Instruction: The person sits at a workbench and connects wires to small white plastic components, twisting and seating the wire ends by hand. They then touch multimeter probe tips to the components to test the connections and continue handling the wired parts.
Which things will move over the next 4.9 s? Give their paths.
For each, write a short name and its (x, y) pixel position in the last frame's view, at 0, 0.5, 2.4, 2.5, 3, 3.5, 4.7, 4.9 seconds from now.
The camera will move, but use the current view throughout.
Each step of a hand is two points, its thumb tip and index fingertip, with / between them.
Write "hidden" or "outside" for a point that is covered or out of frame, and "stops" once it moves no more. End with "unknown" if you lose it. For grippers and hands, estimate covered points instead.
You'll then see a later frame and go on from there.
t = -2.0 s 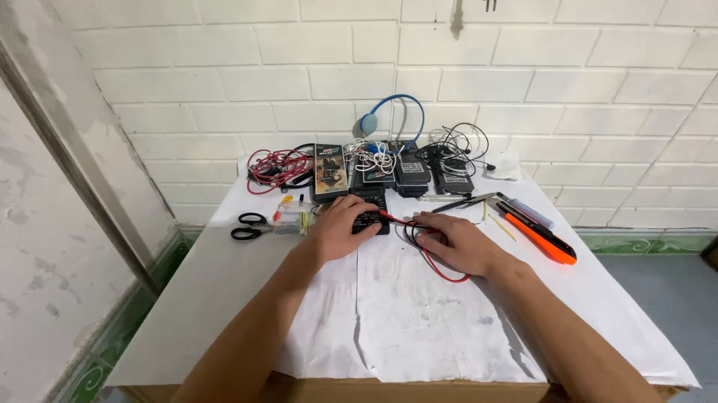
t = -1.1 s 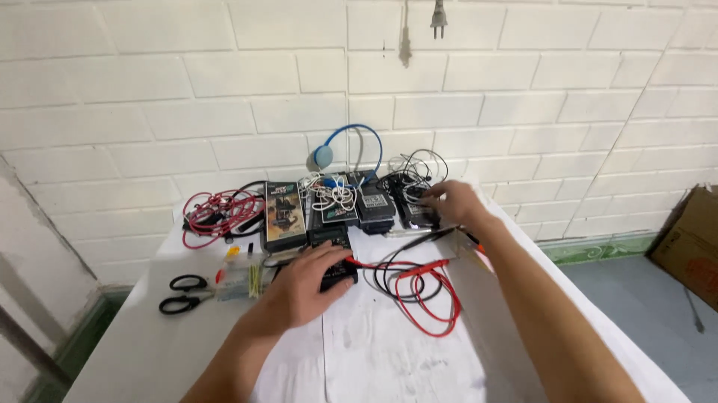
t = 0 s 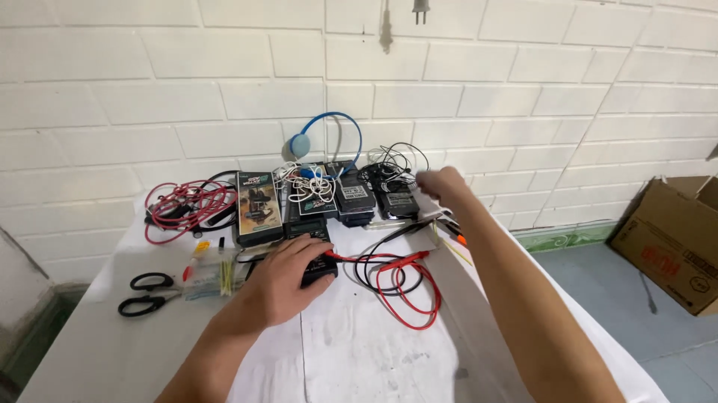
white wired earphones: (398, 171) (397, 176) (397, 317) (328, 358) outside (385, 370) (382, 364) (366, 381)
left hand: (330, 278)/(331, 246) (333, 282)/(329, 246) (372, 306)/(381, 333) (342, 281)/(356, 307) (308, 222)/(315, 222) (320, 186)/(353, 173) (352, 271)/(346, 243) (351, 276)/(339, 230)
right hand: (419, 183)/(422, 188) (418, 204)/(405, 193) outside (467, 62)/(462, 69) (394, 314)/(381, 311) (339, 225)/(328, 225) (378, 235)/(384, 264) (378, 229)/(369, 262)

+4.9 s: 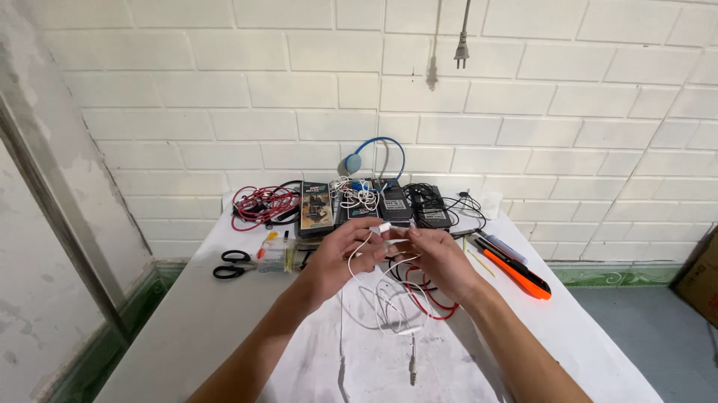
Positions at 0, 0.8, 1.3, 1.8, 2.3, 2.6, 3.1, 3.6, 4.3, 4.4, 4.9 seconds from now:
white wired earphones: (385, 285) (389, 291) (406, 297) (399, 274) (543, 128) (369, 280) (377, 324) (379, 329) (368, 376) (378, 382) (380, 365)
left hand: (385, 255)/(380, 223) (373, 212)/(377, 200) (424, 247)/(378, 214) (401, 258)/(411, 268) (278, 225)/(289, 235) (242, 207)/(207, 246) (257, 238)/(243, 251) (303, 218)/(308, 216) (244, 254)/(231, 262) (247, 253)/(238, 251) (384, 311)/(382, 314)
right hand: (409, 223)/(400, 248) (408, 227)/(392, 204) (413, 223)/(439, 184) unknown

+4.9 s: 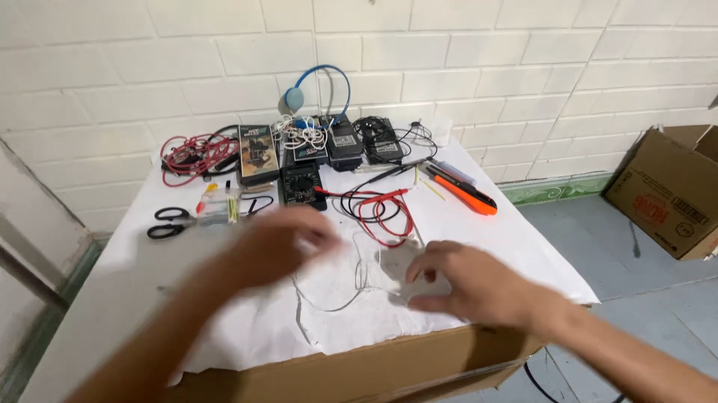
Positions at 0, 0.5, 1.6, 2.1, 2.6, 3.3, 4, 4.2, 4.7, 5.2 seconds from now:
white wired earphones: (337, 297) (290, 266) (255, 252) (255, 266) (248, 269) (249, 267) (248, 267) (248, 267) (242, 267) (242, 270)
left hand: (333, 245)/(334, 249) (358, 297)/(346, 295) (350, 221)/(345, 210) (338, 210)/(339, 202) (335, 211)/(338, 209) (319, 217)/(330, 215) (343, 220)/(345, 223) (332, 213)/(342, 228) (329, 201)/(339, 226) (337, 210)/(346, 241)
right hand: (415, 304)/(408, 280) (405, 262)/(413, 256) (331, 195)/(337, 228) (336, 212)/(336, 230) (342, 210)/(346, 230) (352, 239)/(354, 229) (346, 224)/(350, 226) (344, 226)/(352, 234) (339, 232)/(350, 239) (335, 237)/(347, 235)

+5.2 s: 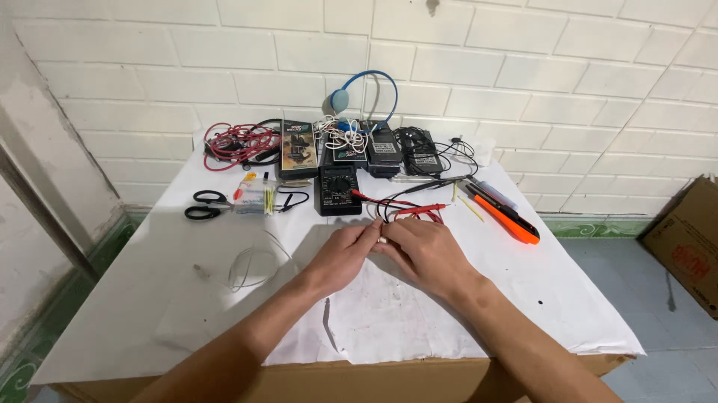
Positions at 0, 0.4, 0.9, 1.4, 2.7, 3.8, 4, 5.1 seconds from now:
white wired earphones: (278, 263) (273, 258) (243, 255) (272, 250) (298, 239) (252, 254) (255, 258) (239, 259)
yellow cotton swab: (471, 210) (471, 210) (471, 210) (471, 210) (471, 210) (471, 210) (471, 210) (530, 138)
left hand: (380, 215)/(383, 248) (369, 211)/(367, 247) (310, 220)/(310, 209) (385, 224)/(379, 204) (321, 189)/(317, 182) (358, 176)/(359, 173) (368, 202)/(368, 193) (342, 203)/(331, 193)
right hand: (376, 243)/(387, 242) (391, 228)/(397, 240) (388, 236)/(381, 229) (393, 243)/(392, 210) (382, 256)/(381, 243) (489, 194)/(500, 193) (492, 183)/(499, 179) (536, 140)/(532, 145)

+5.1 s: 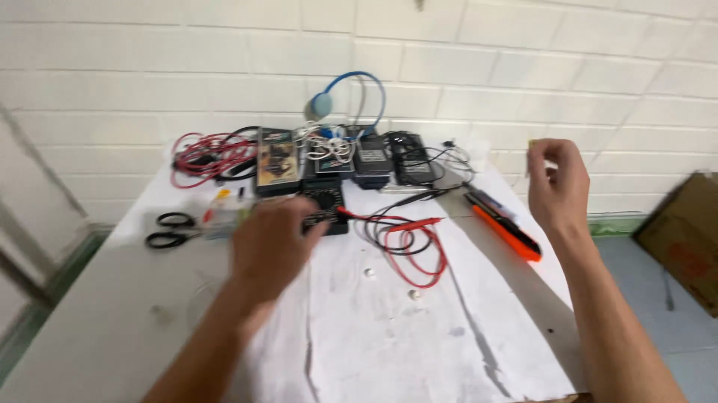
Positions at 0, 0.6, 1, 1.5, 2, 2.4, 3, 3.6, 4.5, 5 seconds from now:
white wired earphones: (208, 297) (286, 270) (252, 285) (274, 271) (286, 247) (332, 241) (274, 284) (229, 306) (230, 308) (224, 305)
yellow cotton swab: (531, 148) (454, 165) (400, 177) (329, 193) (361, 202) (344, 215) (361, 206) (379, 196) (383, 209) (388, 194)
left hand: (325, 225)/(313, 213) (289, 245)/(281, 243) (287, 247)/(282, 241) (305, 227)/(311, 204) (287, 223)/(282, 215) (323, 227)/(326, 263) (326, 201)/(329, 193) (358, 213)/(368, 213) (368, 210)/(372, 207) (367, 213)/(367, 209)
right hand: (538, 149)/(533, 154) (499, 238)/(537, 222) (508, 203)/(510, 192) (325, 245)/(326, 205) (344, 239)/(349, 224) (336, 246)/(337, 231) (392, 185)/(364, 171) (391, 207)/(384, 197) (395, 215)/(390, 204) (399, 205)/(394, 192)

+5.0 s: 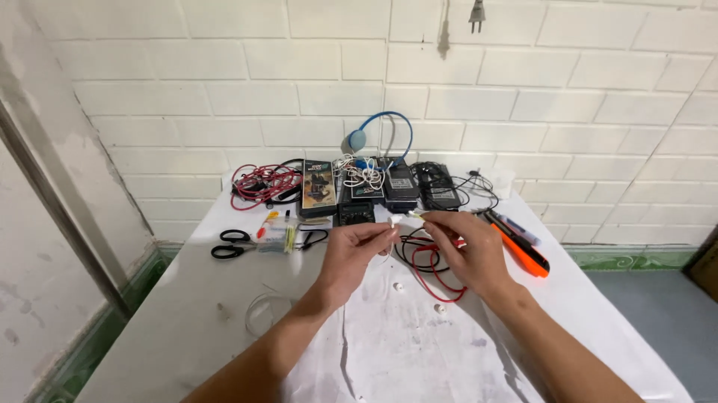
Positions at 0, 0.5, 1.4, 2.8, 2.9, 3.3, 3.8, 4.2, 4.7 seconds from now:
yellow cotton swab: (415, 215) (415, 217) (401, 233) (400, 233) (408, 233) stops
right hand: (426, 226)/(421, 214) (425, 227)/(422, 217) (415, 240)/(407, 232) (415, 242)/(409, 234) (421, 235)/(415, 227) stops

